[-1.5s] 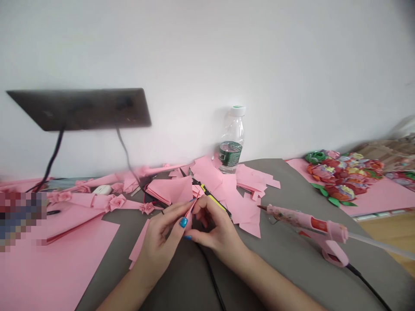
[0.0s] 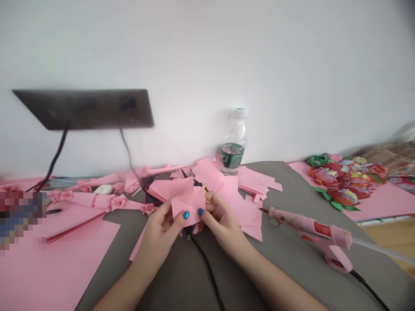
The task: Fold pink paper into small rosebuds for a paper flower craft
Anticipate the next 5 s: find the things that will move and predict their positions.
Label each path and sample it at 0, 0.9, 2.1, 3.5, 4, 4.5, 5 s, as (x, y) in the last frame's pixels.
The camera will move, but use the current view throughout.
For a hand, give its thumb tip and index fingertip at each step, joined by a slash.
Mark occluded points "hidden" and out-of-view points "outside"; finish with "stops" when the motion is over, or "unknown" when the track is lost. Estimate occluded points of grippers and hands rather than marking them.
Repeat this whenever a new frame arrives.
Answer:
small pink paper square: (189, 208) (192, 213) (192, 210) (188, 229) (187, 234) (186, 234) (192, 236)
left hand: (189, 211)/(190, 209) (190, 212)/(189, 204) (191, 209)/(191, 215) (187, 212)/(184, 229) (187, 211)/(180, 231) (186, 212)/(180, 231) (187, 214)/(183, 233)
right hand: (198, 206)/(202, 208) (200, 206)/(200, 201) (200, 200)/(204, 214) (194, 211)/(199, 226) (193, 214)/(197, 229) (193, 215)/(199, 230) (196, 211)/(201, 229)

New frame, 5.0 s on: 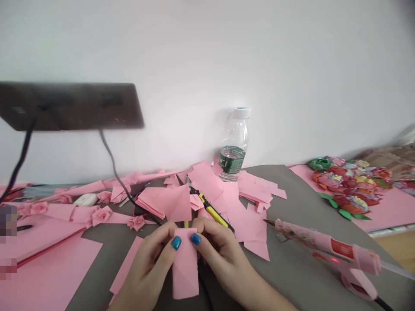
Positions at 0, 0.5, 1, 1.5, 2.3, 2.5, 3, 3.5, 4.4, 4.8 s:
small pink paper square: (185, 263) (184, 267) (182, 270) (184, 265) (190, 276) (192, 263) (200, 242) (189, 234) (185, 239) (195, 238)
left hand: (180, 233)/(175, 258) (180, 235)/(170, 262) (179, 233)/(176, 257) (178, 233)/(174, 259) (188, 240)/(174, 264) (186, 239)/(168, 263) (188, 240)/(174, 265) (181, 233)/(174, 256) (179, 228)/(173, 247) (196, 253)/(196, 229)
right hand: (190, 231)/(197, 252) (191, 232)/(199, 256) (189, 235)/(196, 256) (191, 234)/(199, 257) (189, 232)/(198, 255) (198, 225)/(204, 249) (205, 212)/(210, 234) (182, 246)/(185, 260) (186, 234)/(190, 245) (185, 243)/(200, 249)

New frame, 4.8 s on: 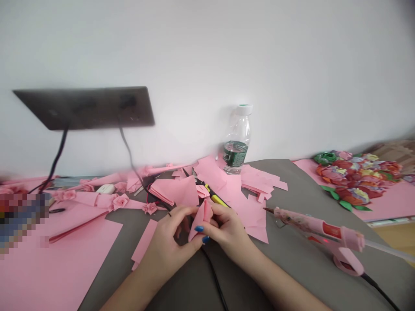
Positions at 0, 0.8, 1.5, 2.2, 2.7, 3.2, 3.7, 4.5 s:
small pink paper square: (201, 219) (198, 218) (197, 221) (192, 232) (192, 236) (191, 237) (196, 231) (197, 230)
left hand: (203, 231)/(202, 213) (184, 214)/(194, 218) (190, 213)/(187, 228) (191, 212)/(184, 230) (189, 212)/(182, 231) (189, 213)/(183, 233) (198, 219)/(190, 242) (197, 216)/(196, 252)
right hand: (193, 220)/(206, 227) (208, 202)/(203, 208) (197, 208)/(202, 218) (195, 212)/(196, 225) (197, 212)/(206, 233) (197, 213)/(200, 233) (202, 207)/(211, 227) (203, 208)/(210, 228)

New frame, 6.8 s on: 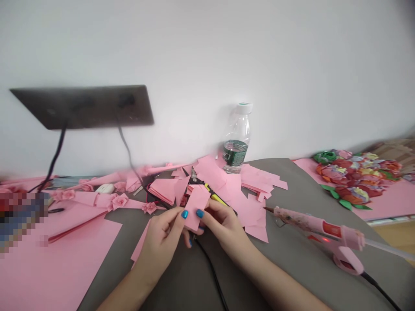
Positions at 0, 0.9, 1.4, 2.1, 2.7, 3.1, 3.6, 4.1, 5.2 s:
small pink paper square: (195, 208) (190, 221) (195, 214) (195, 206) (201, 203) (195, 211) (195, 208) stops
left hand: (188, 211)/(195, 226) (181, 219)/(182, 192) (181, 206)/(182, 207) (178, 206)/(180, 205) (185, 214)/(192, 215) (184, 216)/(194, 215) (186, 212)/(184, 199) (183, 208)/(180, 200) (185, 212)/(191, 215)
right hand: (197, 209)/(199, 220) (202, 207)/(207, 220) (203, 202)/(204, 211) (205, 211)/(201, 211) (206, 202)/(210, 193) (204, 208)/(208, 211) (206, 204)/(213, 212) (201, 209)/(212, 218) (199, 210)/(202, 211)

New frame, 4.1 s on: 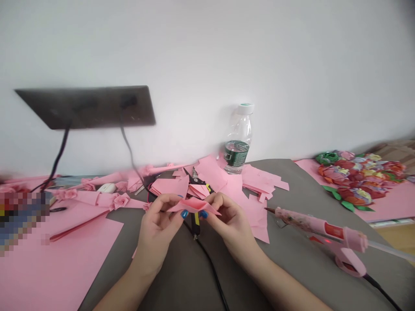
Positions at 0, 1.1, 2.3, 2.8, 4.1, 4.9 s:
left hand: (184, 208)/(181, 200) (186, 212)/(192, 215) (189, 212)/(185, 216) (191, 214)/(190, 212) (194, 221)/(198, 211) (195, 213)/(196, 213)
right hand: (202, 209)/(214, 218) (200, 210)/(203, 211) (198, 212)/(199, 212) stops

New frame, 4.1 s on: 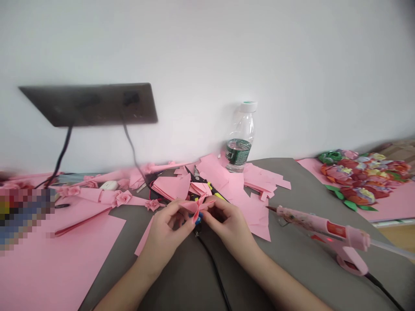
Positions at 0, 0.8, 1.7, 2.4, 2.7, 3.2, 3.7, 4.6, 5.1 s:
small pink paper square: (197, 207) (196, 209) (196, 214) (202, 220) (199, 216) (199, 213) (198, 215) (196, 210) (196, 212)
left hand: (195, 218)/(200, 209) (197, 210)/(197, 211) (193, 206)/(197, 213) (201, 214)/(203, 213) (201, 213)/(199, 220) (198, 211)/(203, 206) (199, 211)/(204, 205) (193, 206)/(195, 210) (195, 209)/(196, 213)
right hand: (199, 210)/(199, 213) (198, 209)/(201, 213) (201, 206)/(207, 216) (206, 203)/(211, 218) (201, 207)/(208, 209) (204, 208)/(205, 203) (206, 209)/(202, 214) (198, 210)/(202, 215) (199, 207)/(205, 217)

